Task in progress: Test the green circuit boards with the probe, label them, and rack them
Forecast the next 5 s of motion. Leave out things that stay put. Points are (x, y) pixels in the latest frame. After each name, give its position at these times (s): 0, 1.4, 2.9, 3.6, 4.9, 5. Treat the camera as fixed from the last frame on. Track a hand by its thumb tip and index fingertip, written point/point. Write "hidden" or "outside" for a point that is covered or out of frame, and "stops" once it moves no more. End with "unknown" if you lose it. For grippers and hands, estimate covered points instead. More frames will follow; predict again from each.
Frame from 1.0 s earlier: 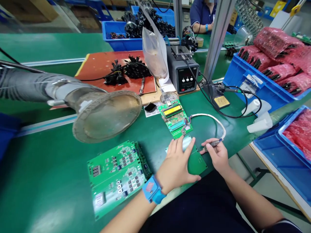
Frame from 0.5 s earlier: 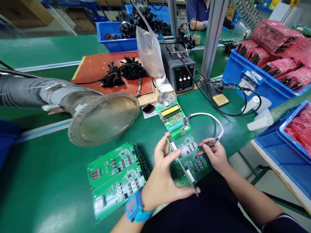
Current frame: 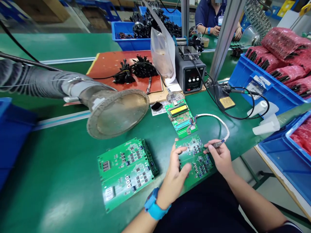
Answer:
test probe with white cable: (215, 146) (202, 134) (203, 135) (202, 135) (203, 135) (206, 135)
left hand: (194, 167)/(187, 149) (200, 166)/(194, 148) (189, 165)/(195, 148) (192, 168)/(194, 148) (203, 175)/(196, 151) (203, 174)/(195, 152)
right hand: (210, 145)/(210, 143) (198, 138)/(195, 134) (197, 138)/(195, 136) (197, 138)/(195, 136) (198, 138)/(196, 134) (201, 137)/(199, 134)

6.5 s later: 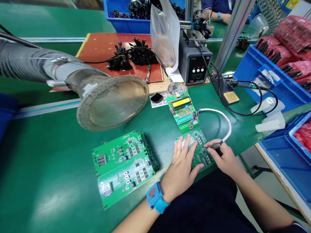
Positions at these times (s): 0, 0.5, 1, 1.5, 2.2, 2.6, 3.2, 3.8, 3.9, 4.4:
test probe with white cable: (216, 146) (216, 146) (216, 145) (216, 145) (218, 144) (209, 129) (205, 129) stops
green circuit board: (196, 153) (196, 152) (196, 152) (196, 152) (197, 153) (144, 162) (125, 167) stops
left hand: (200, 163)/(199, 142) (201, 162)/(199, 143) (202, 163)/(198, 142) (203, 164)/(198, 143) (204, 171)/(195, 135) (160, 183)/(149, 137) (201, 172)/(202, 153) (201, 169)/(199, 156) (201, 169)/(199, 158) (199, 168)/(204, 167)
right hand: (210, 150)/(208, 147) (210, 150)/(209, 146) (210, 149)/(209, 146) (210, 149)/(209, 146) (211, 147)/(211, 144) (204, 131)/(203, 128) (201, 132)/(200, 128) stops

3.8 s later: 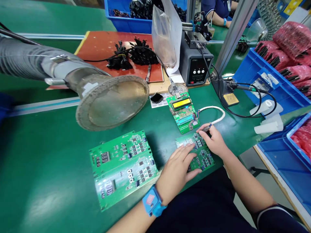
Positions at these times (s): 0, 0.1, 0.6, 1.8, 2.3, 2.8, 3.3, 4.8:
test probe with white cable: (206, 129) (206, 129) (206, 129) (206, 129) (209, 130) (216, 145) (214, 148) (214, 148)
left hand: (200, 170)/(198, 158) (200, 170)/(198, 159) (198, 169)/(203, 168) (200, 170)/(199, 149) (200, 169)/(200, 150) (198, 168)/(200, 150) (198, 168)/(200, 151) (204, 174)/(197, 139)
right hand: (200, 132)/(200, 130) (200, 132)/(200, 130) (201, 132)/(200, 130) (200, 132)/(200, 131) (205, 133)/(204, 131) (209, 149)/(207, 147) (208, 151)/(206, 150) (208, 151)/(207, 149)

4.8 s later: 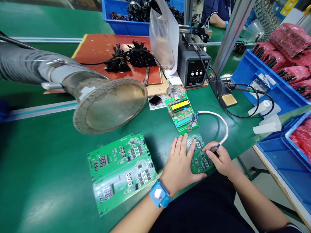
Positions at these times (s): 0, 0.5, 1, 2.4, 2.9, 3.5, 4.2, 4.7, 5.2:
test probe with white cable: (213, 149) (213, 149) (215, 147) (225, 140) (210, 131) stops
green circuit board: (194, 156) (195, 156) (196, 156) (124, 173) stops
green circuit board: hidden hidden hidden (207, 159) (198, 156) stops
left hand: (204, 176)/(196, 141) (203, 175)/(197, 141) (204, 175)/(197, 139) (218, 189)/(210, 146) (203, 174)/(196, 150) (204, 177)/(198, 150) (203, 177)/(198, 150) (204, 177)/(209, 164) (205, 177)/(208, 167)
right hand: (208, 152)/(206, 151) (208, 152)/(206, 151) (209, 150)/(208, 149) (224, 139)/(225, 135) (205, 134)/(205, 129) (203, 134)/(202, 129) (202, 133)/(201, 132) stops

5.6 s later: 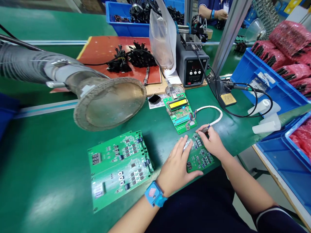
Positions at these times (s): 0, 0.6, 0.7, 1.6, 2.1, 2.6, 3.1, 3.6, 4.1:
test probe with white cable: (205, 129) (205, 129) (205, 130) (213, 147) stops
left hand: (201, 173)/(194, 143) (202, 174)/(197, 145) (202, 174)/(197, 144) (203, 173)/(197, 144) (206, 169)/(198, 142) (211, 158)/(201, 135) (210, 159)/(196, 132) (208, 178)/(197, 137) (205, 172)/(198, 138)
right hand: (200, 132)/(199, 131) (200, 132)/(199, 131) (201, 134)/(200, 132) (208, 150)/(205, 149) stops

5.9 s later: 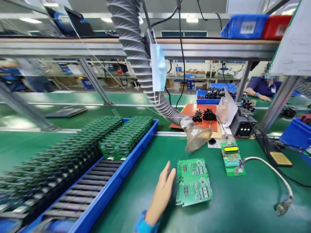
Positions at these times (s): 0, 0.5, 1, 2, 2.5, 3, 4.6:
stack of green circuit boards: (193, 184) (195, 185) (220, 181) (211, 188) (211, 184) (210, 185) (220, 182)
left hand: (174, 168)/(174, 156) (191, 178)/(190, 172) (211, 217)/(195, 166) (193, 169)/(193, 160) (190, 171)/(194, 164) (188, 180)/(194, 168) (223, 141)/(222, 137)

